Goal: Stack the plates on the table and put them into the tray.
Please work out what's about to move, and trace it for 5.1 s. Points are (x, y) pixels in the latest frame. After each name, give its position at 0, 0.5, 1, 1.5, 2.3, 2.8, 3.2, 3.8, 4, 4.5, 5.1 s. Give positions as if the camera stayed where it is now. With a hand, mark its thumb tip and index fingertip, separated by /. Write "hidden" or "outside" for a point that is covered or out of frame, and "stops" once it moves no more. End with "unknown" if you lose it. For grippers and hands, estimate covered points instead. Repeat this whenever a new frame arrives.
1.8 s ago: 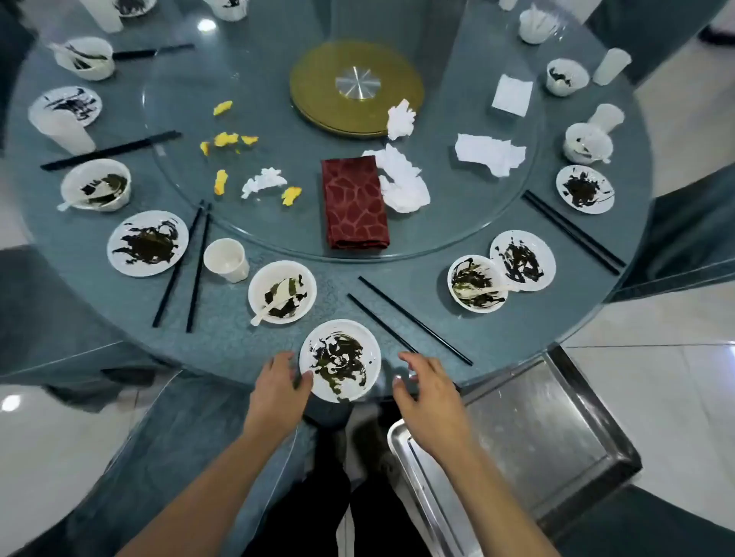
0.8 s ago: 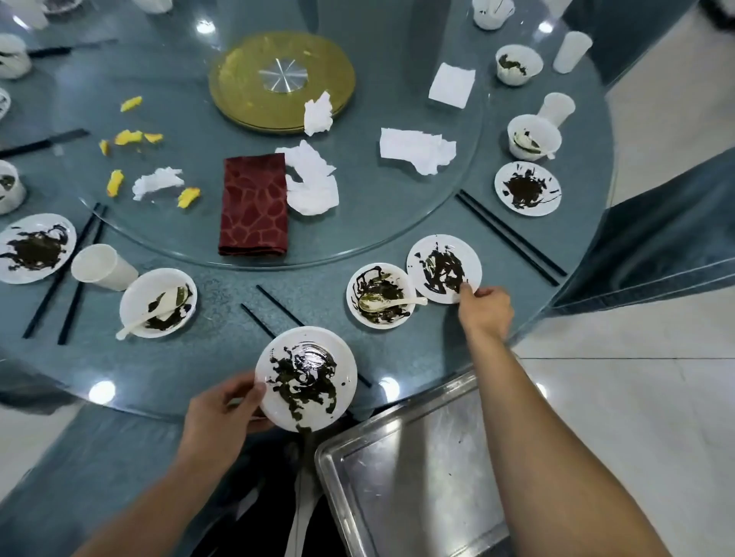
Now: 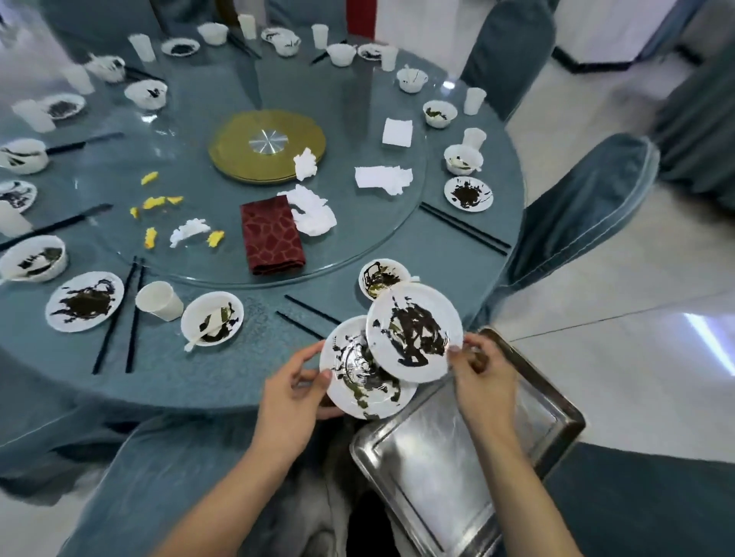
white plate with sauce stains: (415, 332) (451, 534) outside outside outside outside outside (663, 158) (628, 146) (604, 153) (613, 152)
white plate with sauce stains: (469, 194) (469, 194) (469, 194) (469, 194) (469, 194) (469, 194) (469, 194) (469, 194) (469, 194) (470, 195) (516, 150)
left hand: (330, 374)/(329, 346) (383, 483)/(394, 448) outside outside outside outside outside (639, 207)/(621, 192) (606, 200)/(590, 190) (586, 216)/(570, 208) (591, 207)/(576, 198)
right hand: (453, 347)/(455, 336) (512, 509)/(506, 482) outside outside outside outside outside (592, 163)/(572, 156) (542, 170)/(525, 167) (485, 185)/(488, 185) (534, 138)/(534, 139)

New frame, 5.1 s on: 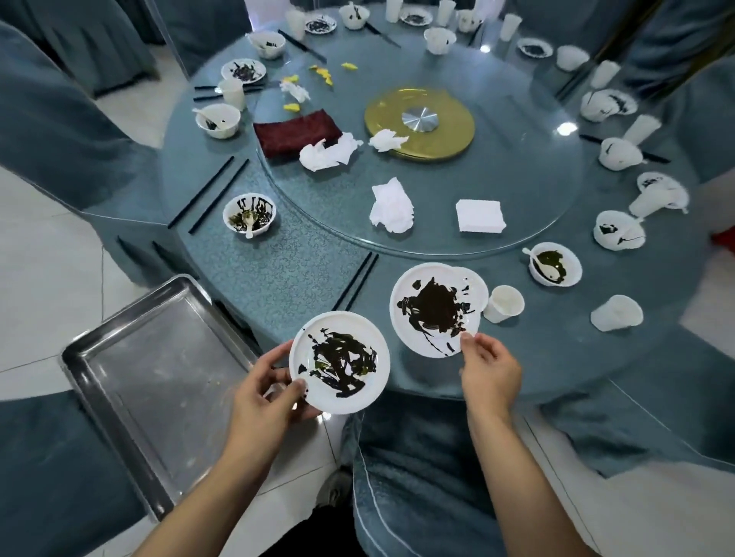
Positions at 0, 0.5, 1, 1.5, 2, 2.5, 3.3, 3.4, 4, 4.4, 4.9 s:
white plate with sauce stains: (340, 362) (507, 383) hidden hidden hidden hidden hidden hidden hidden hidden hidden
white plate with sauce stains: (435, 310) (522, 392) outside outside outside outside outside outside outside outside outside
left hand: (305, 387)/(300, 346) (473, 404)/(472, 358) outside outside outside outside outside outside outside outside outside
right hand: (466, 334)/(468, 338) (586, 404)/(584, 398) outside outside outside outside outside outside outside outside (678, 173)/(668, 171)

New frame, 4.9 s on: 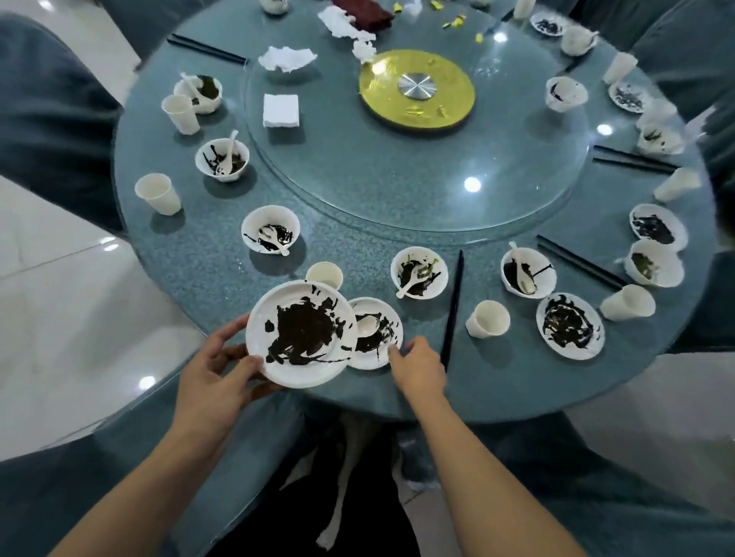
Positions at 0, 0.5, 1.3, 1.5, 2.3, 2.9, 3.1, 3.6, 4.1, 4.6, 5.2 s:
white plate with sauce stains: (301, 333) (321, 321) (384, 311) (422, 312) hidden hidden hidden hidden hidden hidden hidden
white plate with sauce stains: (370, 333) (408, 334) (460, 291) (439, 316) (549, 350) (550, 377) (563, 384) (682, 436) hidden hidden hidden
white plate with sauce stains: (570, 325) (570, 325) (570, 325) (570, 325) (570, 325) (568, 331) (612, 328) (705, 413) outside outside outside
white soup spoon: (363, 327) (389, 320) hidden hidden (382, 332) stops
left hand: (263, 361)/(254, 321) (287, 345)/(282, 306) (345, 330)/(348, 289) (384, 329)/(388, 289) (535, 371)/(534, 335) (543, 402)/(540, 367) (553, 410)/(549, 374) (670, 451)/(667, 407) outside outside outside
right hand: (391, 345)/(409, 352) (433, 324)/(439, 327) (513, 304)/(515, 302) (496, 313)/(498, 311) (614, 338)/(611, 330) (604, 342)/(601, 327) (651, 343)/(647, 330) outside outside outside outside

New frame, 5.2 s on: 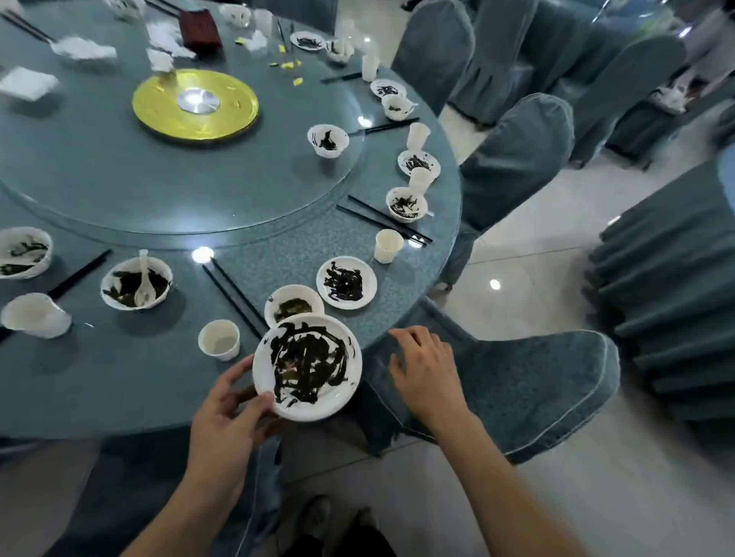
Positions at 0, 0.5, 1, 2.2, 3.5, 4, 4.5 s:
white plate with sauce stains: (307, 366) (313, 327) (316, 327) hidden hidden hidden hidden
white plate with sauce stains: (346, 283) (346, 283) (355, 280) (564, 317) (595, 192) (546, 175) (477, 156)
left hand: (273, 395)/(262, 357) (293, 352)/(274, 324) (303, 354)/(283, 326) (551, 341)/(538, 307) (605, 204)/(592, 181) (568, 183)/(550, 169) (493, 164)/(474, 150)
right hand: (396, 357)/(394, 334) (376, 294)/(377, 276) (381, 278)/(379, 268) (595, 310)/(590, 289) (609, 185)/(598, 173) (545, 155)/(532, 148) (461, 149)/(455, 149)

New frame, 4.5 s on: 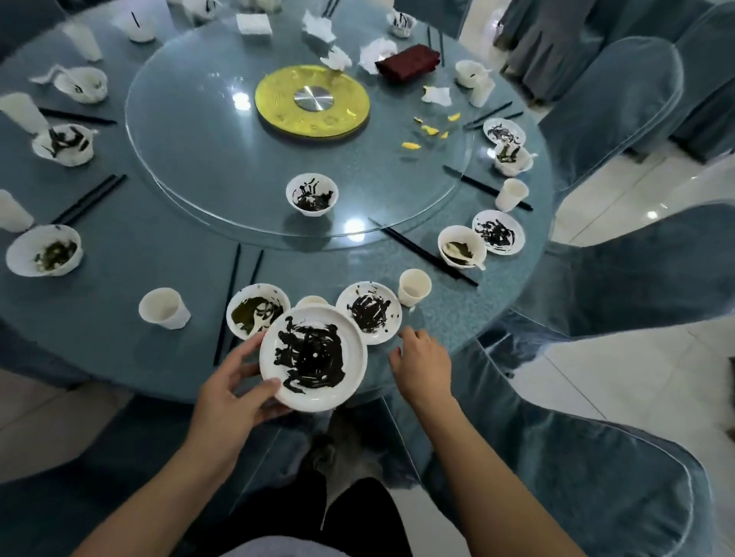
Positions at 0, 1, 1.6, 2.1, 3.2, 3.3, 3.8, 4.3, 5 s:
white plate with sauce stains: (314, 357) (357, 310) (531, 407) hidden hidden hidden hidden hidden hidden
white plate with sauce stains: (369, 312) (448, 321) (547, 396) (676, 473) (583, 300) (577, 293) (573, 288) (604, 291) hidden
white plate with sauce stains: (497, 232) (497, 232) (497, 232) (497, 232) (497, 232) (497, 232) (497, 233) (571, 219) outside
left hand: (280, 382)/(270, 333) (332, 335)/(321, 293) (516, 429)/(502, 370) (668, 509)/(656, 453) (601, 325)/(579, 294) (597, 316)/(577, 288) (599, 307)/(574, 287) (632, 314)/(612, 292) outside/(724, 255)
right hand: (397, 348)/(402, 341) (487, 330)/(488, 332) (614, 402)/(605, 394) outside (593, 268)/(581, 256) (576, 258)/(564, 247) (521, 233)/(510, 216) (597, 218)/(591, 204) outside

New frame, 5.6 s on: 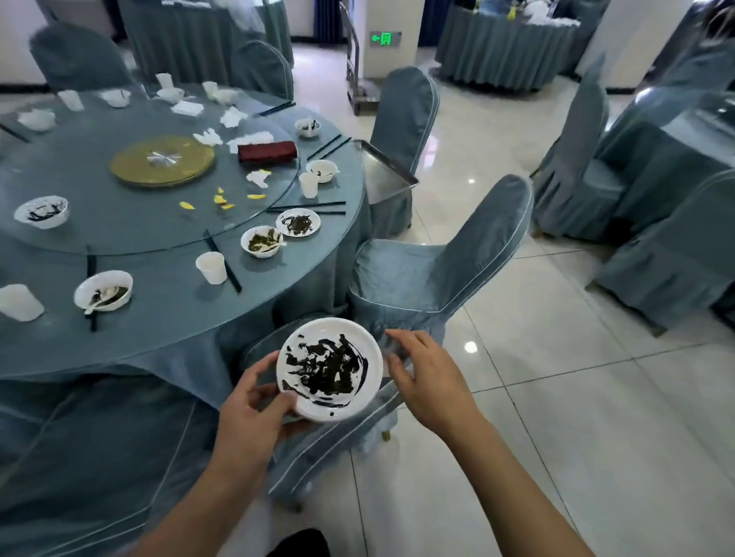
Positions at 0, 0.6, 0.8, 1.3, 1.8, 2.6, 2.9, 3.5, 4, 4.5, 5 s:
white plate with sauce stains: (330, 369) (362, 276) (354, 266) (334, 236) (336, 239) (390, 226) (437, 209) hidden hidden hidden hidden
white plate with sauce stains: (297, 223) (297, 223) (297, 223) (297, 223) (297, 223) (385, 216) (434, 197) (518, 170) (507, 148) (483, 125) (459, 115)
left hand: (297, 398)/(291, 357) (348, 293)/(331, 268) (344, 282)/(325, 258) (340, 246)/(318, 231) (344, 246)/(320, 237) (390, 233)/(370, 217) (437, 215)/(418, 199) (520, 179)/(508, 163) (511, 153)/(500, 138) (489, 129)/(479, 114) (470, 117)/(459, 106)
right hand: (389, 354)/(388, 329) (420, 268)/(412, 254) (402, 251)/(394, 240) (348, 218)/(342, 215) (318, 217)/(318, 212) (402, 196)/(394, 193) (454, 183)/(443, 178) (533, 155)/(527, 150) (518, 134)/(513, 131) (493, 109)/(488, 107) (462, 101)/(453, 98)

